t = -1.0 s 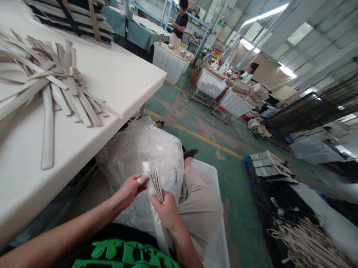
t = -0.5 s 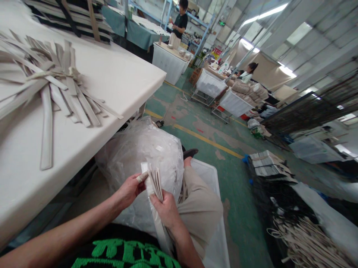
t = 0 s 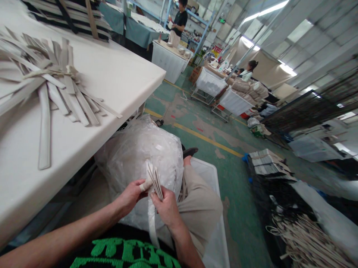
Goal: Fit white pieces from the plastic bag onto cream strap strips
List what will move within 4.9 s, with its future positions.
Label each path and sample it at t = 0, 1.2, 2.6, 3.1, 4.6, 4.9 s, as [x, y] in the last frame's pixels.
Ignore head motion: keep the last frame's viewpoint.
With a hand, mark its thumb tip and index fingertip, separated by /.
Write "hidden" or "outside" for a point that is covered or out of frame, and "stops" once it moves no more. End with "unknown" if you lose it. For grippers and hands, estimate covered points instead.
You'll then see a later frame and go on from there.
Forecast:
bundle of cream strap strips: [158, 188] [170, 178] [170, 177] [170, 178] [171, 177] [166, 179]
cream strap with white sleeve: [151, 205] [144, 206] [140, 214] [139, 214] [142, 208] [142, 206]
left hand: [154, 183]/[154, 188] [151, 177]/[151, 179] [159, 191]/[158, 198] [158, 190]/[156, 197] [150, 177]/[151, 179] [147, 174]/[149, 175]
right hand: [152, 194]/[153, 199] [162, 181]/[159, 183] [158, 183]/[159, 180] [159, 183]/[159, 180] [160, 181]/[160, 182] [155, 184]/[155, 186]

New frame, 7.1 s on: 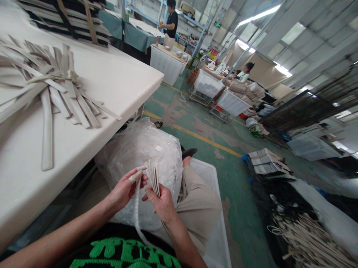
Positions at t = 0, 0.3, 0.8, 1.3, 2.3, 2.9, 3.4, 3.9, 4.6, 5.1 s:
bundle of cream strap strips: [156, 185] [142, 194] [153, 185] [162, 174] [171, 170] [274, 167] [270, 204] [311, 252] [204, 191] [199, 187]
cream strap with white sleeve: [136, 205] [136, 205] [151, 210] [151, 211] [163, 210] [243, 197] [237, 192] hidden hidden hidden
left hand: [143, 172]/[145, 171] [144, 174]/[143, 167] [151, 181]/[152, 188] [157, 192]/[159, 199] [166, 219]/[167, 224] [152, 211]/[153, 210] unknown
right hand: [147, 190]/[146, 193] [132, 212]/[138, 203] [147, 191]/[146, 193] [153, 181]/[155, 182] [167, 176]/[172, 184] [264, 166]/[260, 166] [263, 197]/[258, 197] [289, 232]/[274, 222] [199, 188]/[193, 188] [192, 187]/[188, 190]

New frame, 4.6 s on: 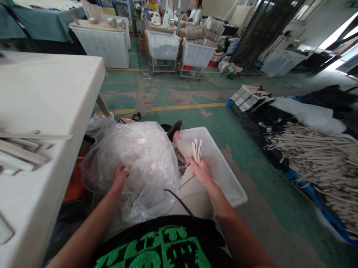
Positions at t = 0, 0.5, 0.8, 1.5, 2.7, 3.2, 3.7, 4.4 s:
bundle of cream strap strips: [196, 156] [191, 155] [157, 165] [145, 150] [150, 176] [146, 180] [144, 178] [143, 179]
white plastic sleeve piece: hidden [127, 165] [135, 171] [139, 174] [115, 178] [121, 175] [122, 178] [119, 174]
left hand: [131, 167]/[129, 164] [135, 171]/[132, 171] [143, 186]/[142, 182] [152, 194]/[152, 199] [121, 174]/[122, 178] [119, 169]/[123, 174] [127, 175]/[131, 178] [126, 176]/[128, 175]
right hand: [190, 156]/[187, 158] [185, 158]/[183, 163] [150, 173]/[151, 181] [137, 160]/[140, 160] [142, 183]/[148, 187] [142, 187]/[142, 199] [138, 187]/[138, 197] [140, 187]/[141, 192]

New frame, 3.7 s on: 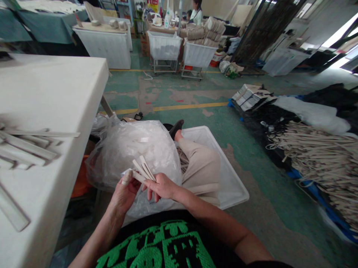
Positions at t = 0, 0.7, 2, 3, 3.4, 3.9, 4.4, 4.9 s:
bundle of cream strap strips: [148, 174] [147, 175] [149, 172] [149, 166] [152, 167] [145, 178] stops
white plastic sleeve piece: [127, 173] [124, 170] [128, 164] [138, 169] [133, 164] [121, 166] [130, 165] [126, 162]
left hand: [132, 170]/[135, 173] [131, 171]/[133, 171] [140, 174]/[142, 173] [159, 187]/[160, 192] [129, 169]/[137, 171] [131, 170]/[132, 170] [143, 177]/[145, 179] [138, 174]/[139, 173]
right hand: [142, 182]/[142, 192] [144, 182]/[145, 187] [145, 177]/[148, 181] [145, 175]/[149, 180] [149, 174]/[148, 178] [146, 183]/[148, 188] [143, 180]/[145, 186] [142, 181]/[143, 185]

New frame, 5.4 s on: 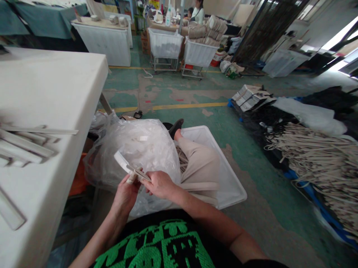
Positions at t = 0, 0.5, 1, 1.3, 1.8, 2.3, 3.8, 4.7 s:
white plastic sleeve piece: [123, 162] [129, 158] [116, 155] [113, 157] [111, 152] [114, 153] [121, 159] [113, 162]
left hand: [138, 173]/[140, 171] [136, 173]/[139, 174] [135, 173]/[136, 173] [128, 166]/[128, 168] [129, 168]/[130, 169] [135, 173]/[135, 172] [132, 170]/[135, 169] [124, 164]/[124, 163]

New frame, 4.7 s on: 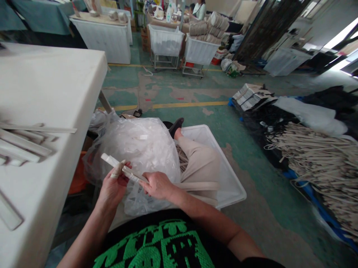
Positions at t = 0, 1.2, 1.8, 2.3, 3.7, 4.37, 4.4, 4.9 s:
white plastic sleeve piece: [112, 162] [115, 163] [117, 162] [119, 164] [121, 164] stops
left hand: [124, 163]/[124, 163] [122, 163]/[124, 161] [126, 168]/[129, 167] [128, 170]/[130, 167] [128, 172]/[131, 168] stops

